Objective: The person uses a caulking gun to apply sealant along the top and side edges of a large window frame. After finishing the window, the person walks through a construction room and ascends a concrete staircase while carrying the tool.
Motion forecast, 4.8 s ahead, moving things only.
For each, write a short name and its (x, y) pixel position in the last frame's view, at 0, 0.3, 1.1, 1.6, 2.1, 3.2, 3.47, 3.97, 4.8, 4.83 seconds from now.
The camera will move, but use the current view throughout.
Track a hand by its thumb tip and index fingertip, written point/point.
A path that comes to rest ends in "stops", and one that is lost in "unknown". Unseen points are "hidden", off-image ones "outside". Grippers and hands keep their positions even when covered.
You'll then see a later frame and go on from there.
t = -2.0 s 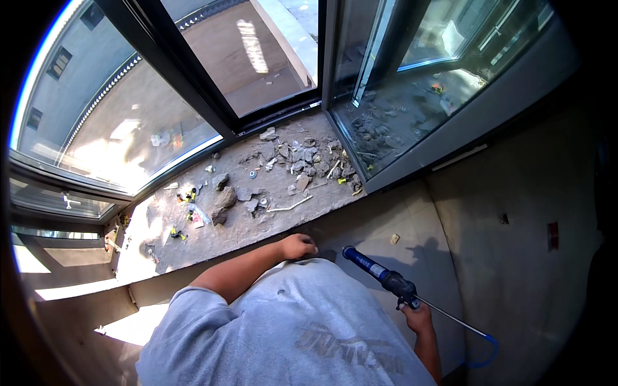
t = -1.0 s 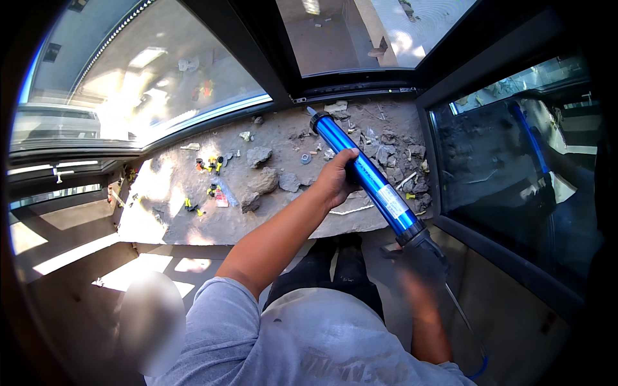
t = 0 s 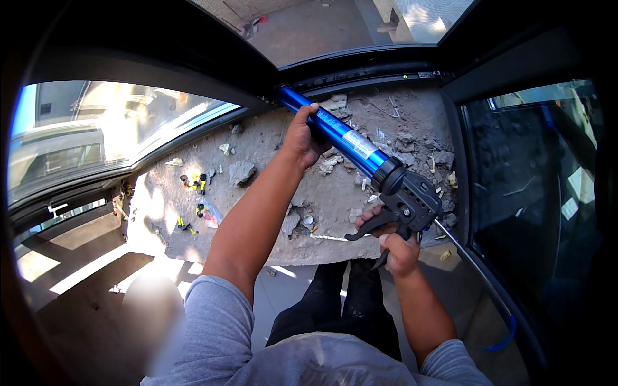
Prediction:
blue caulking gun: (365, 152) (360, 152) (366, 154) (366, 170) (368, 170) (355, 179) (358, 177) (362, 166) (348, 149) (347, 150)
left hand: (316, 105)/(323, 115) (306, 99)/(320, 107) (313, 101)/(320, 108) (329, 111)/(326, 122) (330, 113)/(327, 124) (307, 114)/(319, 117) (310, 113)/(321, 117) (310, 107)/(328, 112) (297, 95)/(318, 99) (297, 96)/(318, 100)
right hand: (387, 241)/(376, 211) (381, 244)/(371, 216) (387, 239)/(375, 219) (398, 223)/(379, 221) (400, 224)/(380, 224) (372, 249)/(364, 231) (374, 250)/(366, 230) (385, 249)/(374, 224) (372, 242)/(374, 246) (372, 242)/(374, 245)

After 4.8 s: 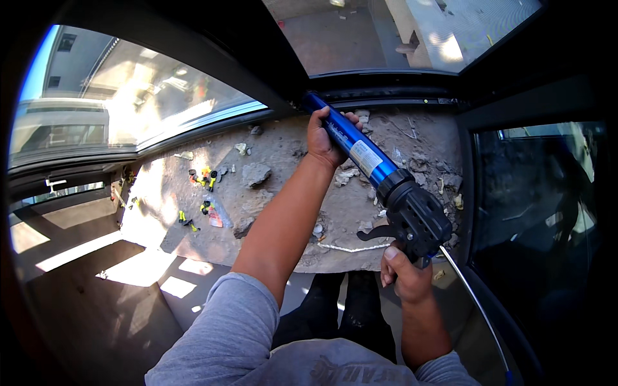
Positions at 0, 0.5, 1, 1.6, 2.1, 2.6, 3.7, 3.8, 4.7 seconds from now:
blue caulking gun: (373, 163) (372, 155) (345, 145) (282, 175) (320, 185) (393, 149) (412, 126) (412, 124) (417, 140)
left hand: (327, 106)/(345, 113) (319, 105)/(348, 107) (349, 224)/(366, 201) (270, 265)/(268, 232) (285, 267)/(291, 236) (362, 213)/(361, 198) (379, 187)/(376, 175) (378, 186)/(375, 174) (383, 199)/(379, 187)
right hand: (390, 250)/(390, 254) (417, 258)/(406, 274) (368, 237)/(359, 241) (293, 128)/(288, 141) (348, 140)/(347, 143) (422, 117)/(414, 120) (437, 102)/(429, 105) (437, 100)/(430, 104) (448, 115)/(432, 107)

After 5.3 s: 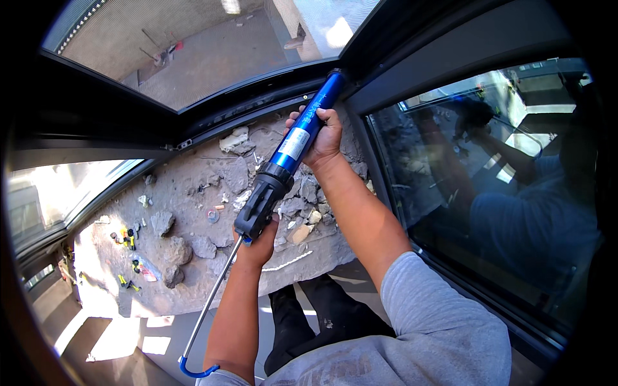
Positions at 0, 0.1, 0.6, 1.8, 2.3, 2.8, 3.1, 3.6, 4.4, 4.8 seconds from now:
blue caulking gun: (293, 149) (291, 149) (291, 139) (269, 128) (267, 117) (208, 287) (221, 365) (208, 382) outside outside
dark-framed glass window sash: (480, 174) (480, 174) (480, 174) (480, 174) (480, 174) (480, 174) (480, 174) (584, 185) hidden hidden
left hand: (274, 218)/(271, 211) (273, 220)/(270, 212) (272, 214)/(268, 205) (234, 201)/(241, 205) (188, 197)/(210, 185) (183, 379)/(170, 343) outside outside outside outside
right hand: (321, 110)/(304, 108) (319, 110)/(304, 108) (320, 102)/(306, 103) (304, 93)/(299, 97) (309, 83)/(300, 87) (256, 235)/(239, 238) (316, 308)/(313, 306) (549, 308)/(552, 287) outside unknown

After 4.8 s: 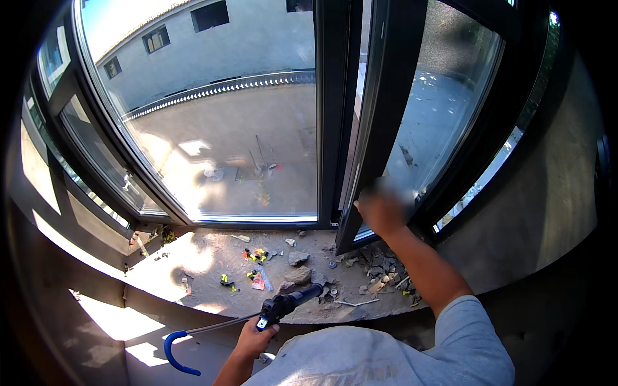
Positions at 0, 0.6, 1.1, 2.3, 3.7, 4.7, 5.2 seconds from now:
blue caulking gun: (292, 300) (277, 303) (286, 307) outside hidden hidden hidden
dark-framed glass window sash: (430, 121) (412, 108) (412, 106) (447, 208) hidden hidden hidden
left hand: (277, 328)/(273, 329) (265, 328)/(262, 329) (270, 341)/(269, 339) outside unknown
right hand: (357, 204)/(371, 202) (344, 174)/(350, 168) (329, 178)/(334, 175) outside outside unknown

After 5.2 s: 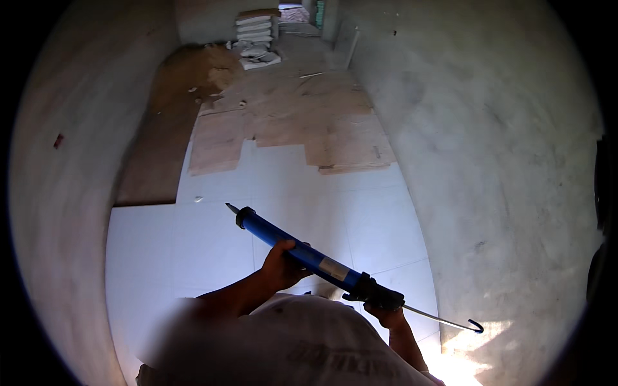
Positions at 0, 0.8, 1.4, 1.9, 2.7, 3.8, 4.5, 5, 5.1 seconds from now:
blue caulking gun: (334, 270) (329, 208) (364, 119) (343, 64) (340, 50) (310, 41) (298, 36) (302, 32) (302, 31)
left hand: (292, 240)/(308, 246) (291, 198)/(308, 204) (344, 100)/(348, 113) (326, 51)/(332, 55) (328, 44)/(332, 48) (301, 40)/(302, 44) (291, 36)/(293, 39) (298, 33)/(299, 36) (298, 32)/(300, 35)
right hand: (364, 306)/(366, 291) (385, 229)/(384, 223) (395, 140)/(397, 140) (367, 80)/(369, 80) (358, 56)/(360, 56) (324, 41)/(322, 41) (310, 34)/(309, 35) (312, 30)/(312, 31) (313, 30)/(312, 30)

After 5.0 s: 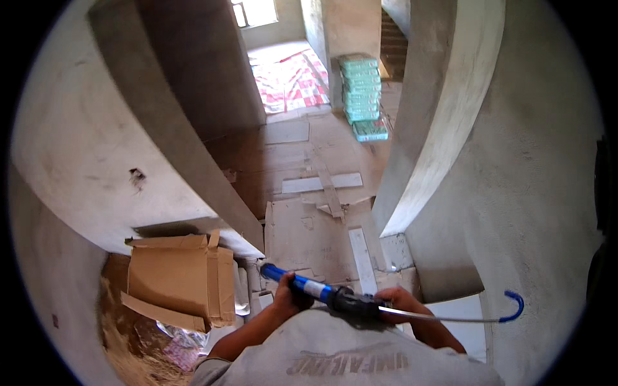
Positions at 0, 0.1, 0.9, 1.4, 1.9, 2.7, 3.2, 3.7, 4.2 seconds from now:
blue caulking gun: (315, 289) (313, 263) (299, 130) (314, 95) (349, 83) (409, 84) (441, 91) (472, 100) (497, 112)
left hand: (293, 272)/(305, 277) (290, 248)/(304, 254) (289, 131)/(299, 139) (295, 96)/(302, 101) (333, 77)/(338, 83) (401, 71)/(404, 78) (434, 80)/(436, 87) (470, 91)/(472, 98) (494, 101)/(497, 111)
right hand: (376, 313)/(373, 306) (376, 286)/(373, 279) (329, 130)/(333, 128) (340, 96)/(341, 97) (370, 89)/(377, 95) (420, 98)/(416, 104) (450, 104)/(445, 108) (472, 110)/(469, 110) (498, 124)/(495, 126)

